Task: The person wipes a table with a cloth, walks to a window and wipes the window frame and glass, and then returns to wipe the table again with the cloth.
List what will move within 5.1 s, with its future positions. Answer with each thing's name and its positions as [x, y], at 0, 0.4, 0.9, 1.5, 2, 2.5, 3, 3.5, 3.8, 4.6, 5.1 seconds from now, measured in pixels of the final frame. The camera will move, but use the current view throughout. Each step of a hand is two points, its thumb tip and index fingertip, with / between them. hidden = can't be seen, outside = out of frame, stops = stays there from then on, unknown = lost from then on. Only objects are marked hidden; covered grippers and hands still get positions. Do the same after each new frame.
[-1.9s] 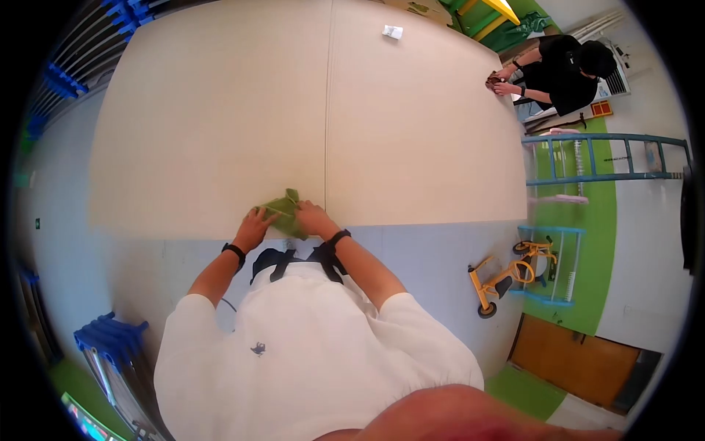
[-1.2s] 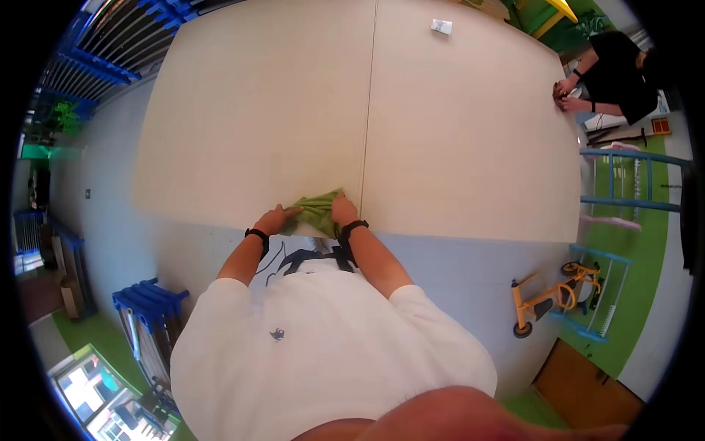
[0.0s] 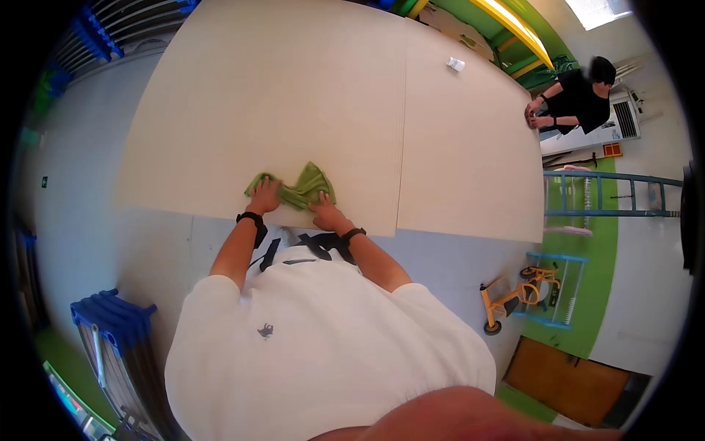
green cloth: [295, 189] [349, 200] [343, 190] [332, 175] [212, 167] [242, 170] [270, 181] [258, 168] [343, 188] [188, 160] [169, 173]
left hand: [280, 202]/[279, 184] [304, 212]/[312, 198] [295, 205]/[303, 193] [317, 180]/[315, 159] [187, 148]/[178, 153] [224, 192]/[230, 189] [221, 196]/[236, 184] [220, 188]/[228, 177] [197, 183]/[177, 166] [133, 203]/[136, 182] [124, 214]/[123, 195]
right hand: [315, 220]/[309, 203] [365, 211]/[374, 208] [351, 199]/[359, 196] [339, 195]/[343, 193] [224, 196]/[225, 188] [231, 174]/[242, 177] [271, 186]/[298, 194] [257, 176]/[269, 162] [339, 191]/[360, 179] [182, 166]/[191, 152] [166, 175]/[174, 159]

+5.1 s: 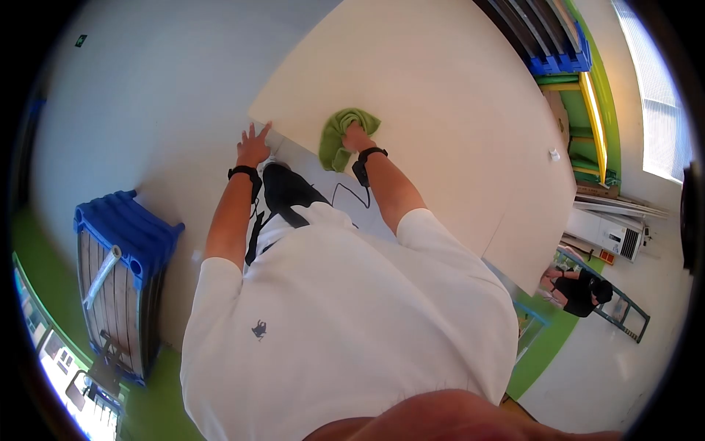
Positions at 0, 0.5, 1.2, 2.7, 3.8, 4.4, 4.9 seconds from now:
green cloth: [345, 135] [312, 87] [374, 145] [283, 109] [356, 53] [330, 91] [429, 21]
left hand: [262, 153]/[267, 126] [247, 129]/[270, 108] [272, 94]/[281, 73] [251, 94]/[269, 94] [330, 38]/[348, 51] [320, 77]/[326, 88] [415, 17]/[435, 17]
right hand: [343, 137]/[356, 123] [304, 89]/[325, 77] [365, 145]/[394, 153] [262, 109]/[274, 116] [323, 61]/[344, 68] [299, 43]/[313, 62] [302, 43]/[318, 61]

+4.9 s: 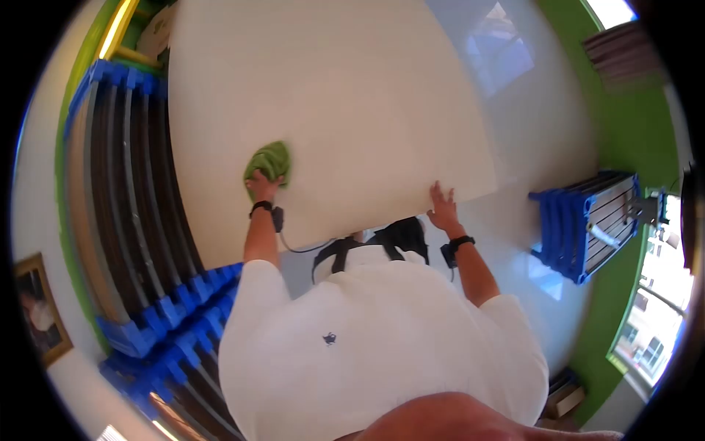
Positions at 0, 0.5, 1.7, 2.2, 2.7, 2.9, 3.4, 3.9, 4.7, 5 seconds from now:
green cloth: [268, 165] [332, 185] [385, 205] [361, 214] [350, 206] [367, 170] [330, 204] [341, 197] [265, 232] [238, 238]
left hand: [282, 177]/[254, 169] [342, 202]/[331, 187] outside outside outside outside [225, 425]/[217, 430] [172, 403]/[165, 407] [255, 263]/[260, 248] [240, 273]/[235, 256]
right hand: [430, 212]/[433, 185] [376, 214]/[361, 185] [388, 229]/[395, 207] [369, 238]/[371, 209] [350, 222]/[360, 210] [354, 189]/[369, 173] [341, 227]/[335, 202] [318, 229]/[337, 201] [280, 261]/[275, 247] [256, 261]/[252, 246]

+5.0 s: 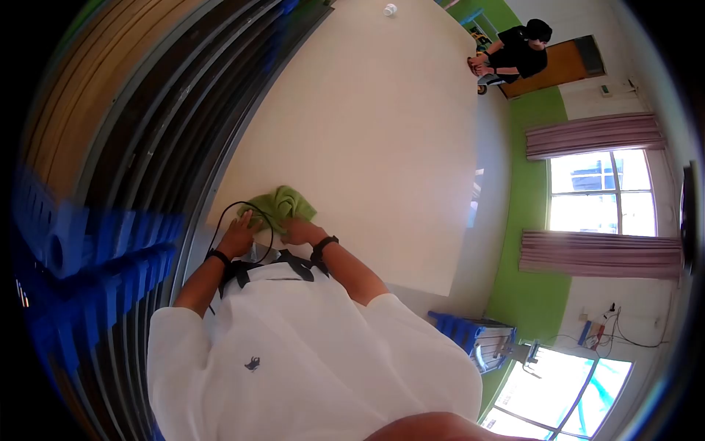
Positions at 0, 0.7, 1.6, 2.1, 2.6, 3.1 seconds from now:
green cloth: [279, 208] [296, 213] [228, 187] [225, 202] [250, 215] [284, 215]
left hand: [251, 239]/[260, 221] [291, 250]/[289, 239] [177, 255]/[176, 250] [206, 222]/[211, 206] [243, 229]/[249, 214] [268, 227]/[273, 205]
right hand: [283, 240]/[281, 224] [308, 234]/[306, 224] [229, 216]/[222, 193] [229, 235]/[228, 220] [242, 228]/[247, 219] [294, 236]/[284, 219]

